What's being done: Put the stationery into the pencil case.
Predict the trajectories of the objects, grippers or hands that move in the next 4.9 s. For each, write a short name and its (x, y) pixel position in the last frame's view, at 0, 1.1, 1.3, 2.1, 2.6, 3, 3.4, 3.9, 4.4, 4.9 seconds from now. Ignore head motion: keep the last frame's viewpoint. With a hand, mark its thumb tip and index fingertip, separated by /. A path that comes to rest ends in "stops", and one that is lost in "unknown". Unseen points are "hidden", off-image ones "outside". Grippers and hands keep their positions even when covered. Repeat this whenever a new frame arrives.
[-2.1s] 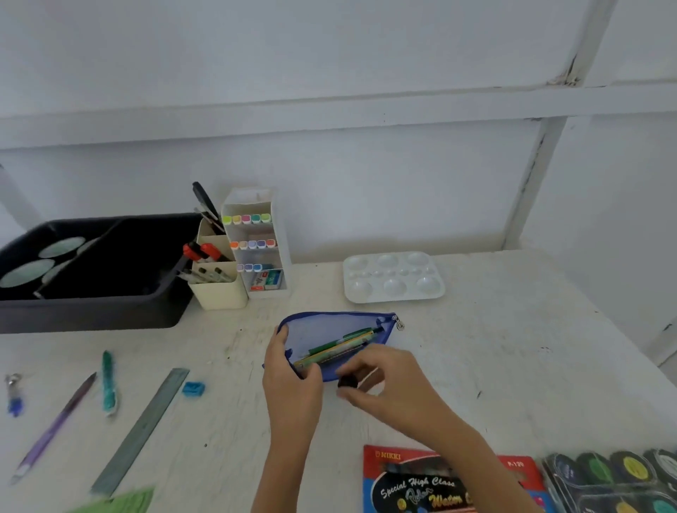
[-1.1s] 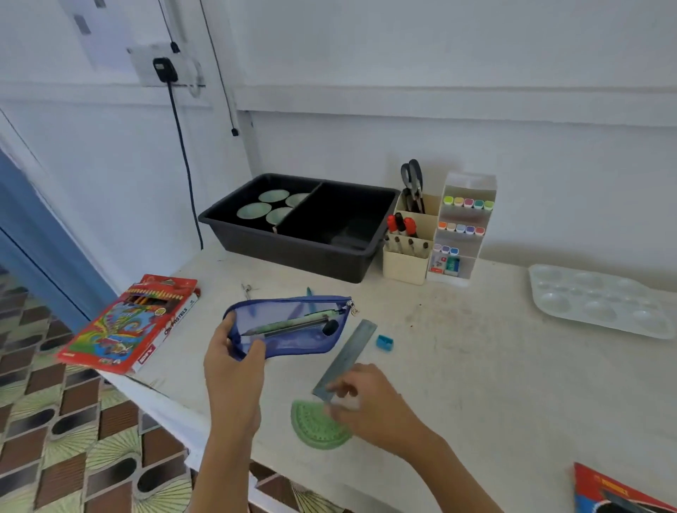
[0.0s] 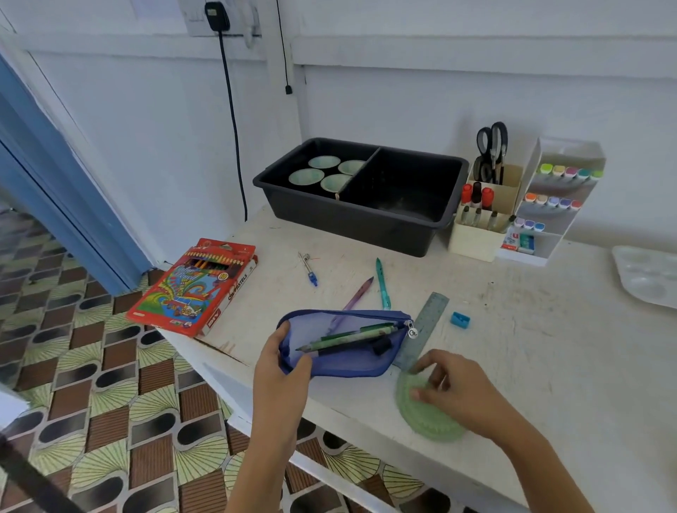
blue mesh pencil case: (344, 343) (337, 341) (339, 341) (313, 342) (308, 341) (300, 346) (298, 346) (292, 345) (279, 345) (281, 320)
small blue sharpener: (460, 319) (457, 309) (405, 281) hidden hidden hidden hidden hidden hidden hidden
grey-blue ruler: (421, 331) (421, 331) (421, 331) (414, 298) (320, 251) hidden hidden hidden hidden hidden
teal pen: (382, 283) (382, 283) (382, 283) (382, 283) (381, 284) (380, 285) (386, 271) (306, 350) (291, 351) (290, 331)
purple pen: (352, 303) (352, 303) (352, 303) (352, 303) (352, 303) (352, 303) (352, 303) (352, 303) (348, 279) (298, 311)
left hand: (307, 351)/(290, 316) (305, 351)/(295, 317) (305, 350)/(294, 319) (283, 355)/(268, 323) (278, 354)/(266, 322) (266, 353)/(252, 322) (263, 354)/(252, 323) (257, 354)/(249, 322) (240, 354)/(230, 325) (257, 333)/(241, 306)
right hand: (405, 391)/(409, 368) (457, 317)/(459, 303) (400, 288)/(404, 269) (403, 307)/(423, 303) (337, 257)/(329, 232) (380, 271)/(376, 264) (382, 278)/(389, 266) (341, 280)/(317, 282) (335, 278)/(331, 264) (302, 296)/(305, 288)

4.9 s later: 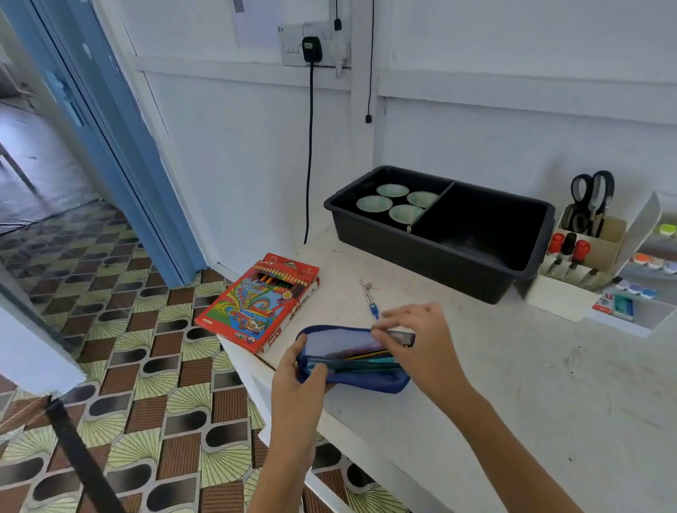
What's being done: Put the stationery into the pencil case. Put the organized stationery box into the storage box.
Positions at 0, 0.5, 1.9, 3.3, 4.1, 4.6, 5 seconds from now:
blue mesh pencil case: (353, 359) (345, 357) (368, 351) (424, 365) stops
left hand: (321, 364)/(307, 332) (303, 360)/(294, 328) (457, 371)/(450, 356) outside outside outside outside
right hand: (371, 332)/(375, 324) (365, 308)/(377, 303) (438, 379)/(430, 372) outside unknown

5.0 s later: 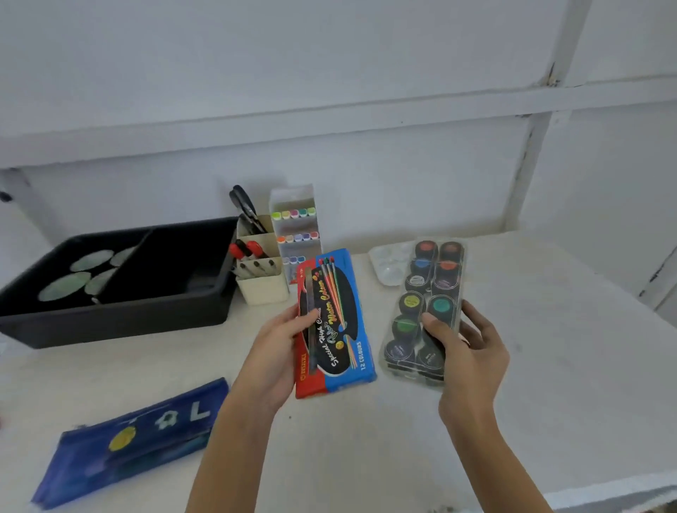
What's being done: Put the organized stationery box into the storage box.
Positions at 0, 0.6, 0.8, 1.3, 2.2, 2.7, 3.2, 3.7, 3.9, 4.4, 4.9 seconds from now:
blue mesh pencil case: (135, 442) (135, 442) (135, 442) (135, 442) (135, 442) (135, 442) (135, 442) (169, 448) (163, 438) (122, 325) (154, 243)
red and blue watercolour box: (331, 323) (109, 269) (107, 264) (164, 265) (175, 274) (173, 273) (135, 275) (135, 275) (135, 275) (135, 275) hidden
clear case of paint pots: (426, 310) (196, 269) (177, 256) (201, 254) (218, 267) (223, 267) stops
left hand: (320, 313)/(327, 308) (105, 260)/(103, 251) (106, 254)/(100, 246) (170, 262)/(163, 249) (187, 292)/(190, 277) (177, 294)/(186, 270) (115, 344)/(127, 326) (106, 446)/(40, 463) (105, 435)/(20, 464) (100, 339)/(111, 341) (124, 247)/(127, 244)
right hand: (424, 316)/(457, 300) (186, 276)/(218, 246) (164, 259)/(193, 232) (191, 259)/(203, 242) (183, 288)/(200, 266) (190, 290)/(202, 264) (142, 288)/(130, 298) (131, 473)/(156, 432) (133, 455)/(152, 418) (109, 335)/(123, 311) (127, 255)/(152, 242)

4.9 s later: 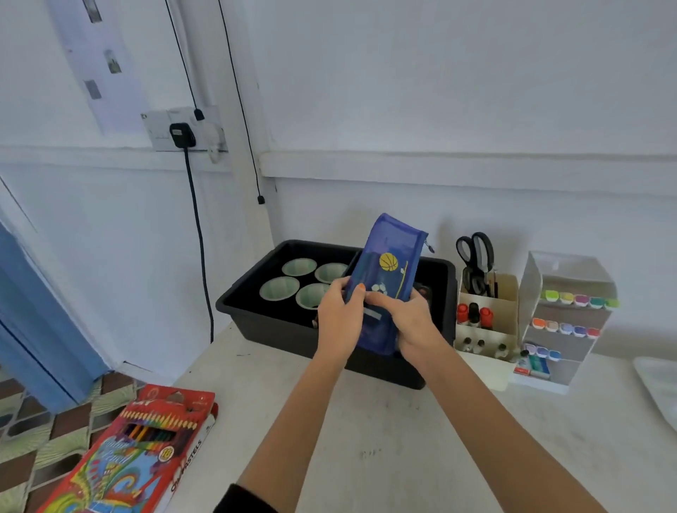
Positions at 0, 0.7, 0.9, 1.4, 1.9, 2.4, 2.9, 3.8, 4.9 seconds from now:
blue mesh pencil case: (383, 283) (371, 302) (369, 301) (369, 305) (369, 305) (369, 305) (369, 305) (369, 305) hidden
red colour pencil box: (127, 455) (127, 455) (127, 455) (127, 455) (154, 461) (147, 485) outside (83, 443) (386, 305)
oil pastels box: (188, 460) (188, 460) (188, 460) (188, 460) (188, 460) (188, 460) (157, 477) (185, 426) (460, 348)
left hand: (359, 283)/(358, 278) (365, 311)/(363, 315) (361, 324)/(360, 314) (346, 321)/(356, 307) (99, 464)/(108, 440) outside outside outside (359, 295)/(352, 297)
right hand: (362, 294)/(380, 281) (374, 323)/(384, 304) (378, 323)/(376, 315) (400, 301)/(389, 289) (250, 437)/(216, 447) (195, 456)/(203, 442) (126, 488)/(185, 454) (178, 416)/(204, 378) (486, 325)/(518, 302)

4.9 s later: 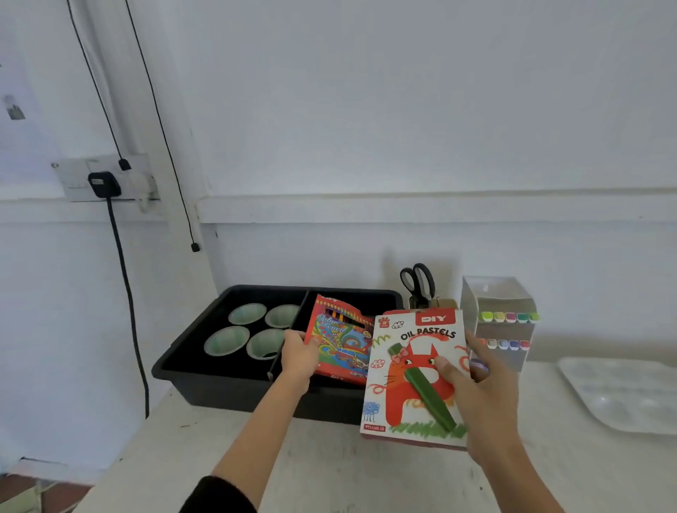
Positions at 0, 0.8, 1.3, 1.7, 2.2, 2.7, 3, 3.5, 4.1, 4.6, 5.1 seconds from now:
red colour pencil box: (341, 341) (310, 378) (310, 378) (310, 378) (310, 378) (310, 378) (310, 378) (310, 378) hidden hidden hidden
oil pastels box: (417, 377) (347, 350) (342, 353) (336, 348) (303, 351) (303, 351) (303, 351) (303, 351) (303, 351) hidden hidden
white paint palette: (624, 393) (624, 393) (624, 393) (624, 393) (624, 393) (624, 393) (629, 412) (640, 335) (411, 280) (337, 345) (337, 337)
left hand: (313, 336)/(307, 339) (329, 342)/(333, 339) (336, 344)/(327, 328) (337, 342)/(328, 330) (533, 396)/(547, 404) (614, 351)/(615, 340) (617, 361)/(609, 357) (630, 300)/(632, 275) (362, 278)/(361, 253) (310, 343)/(301, 327) (316, 335)/(311, 320)
right hand: (438, 353)/(461, 326) (363, 337)/(371, 328) (351, 350)/(360, 332) (352, 335)/(362, 319) (588, 401)/(563, 396) outside outside (659, 382)/outside (467, 321)/(487, 279) (364, 364)/(368, 338) (350, 352)/(359, 326)

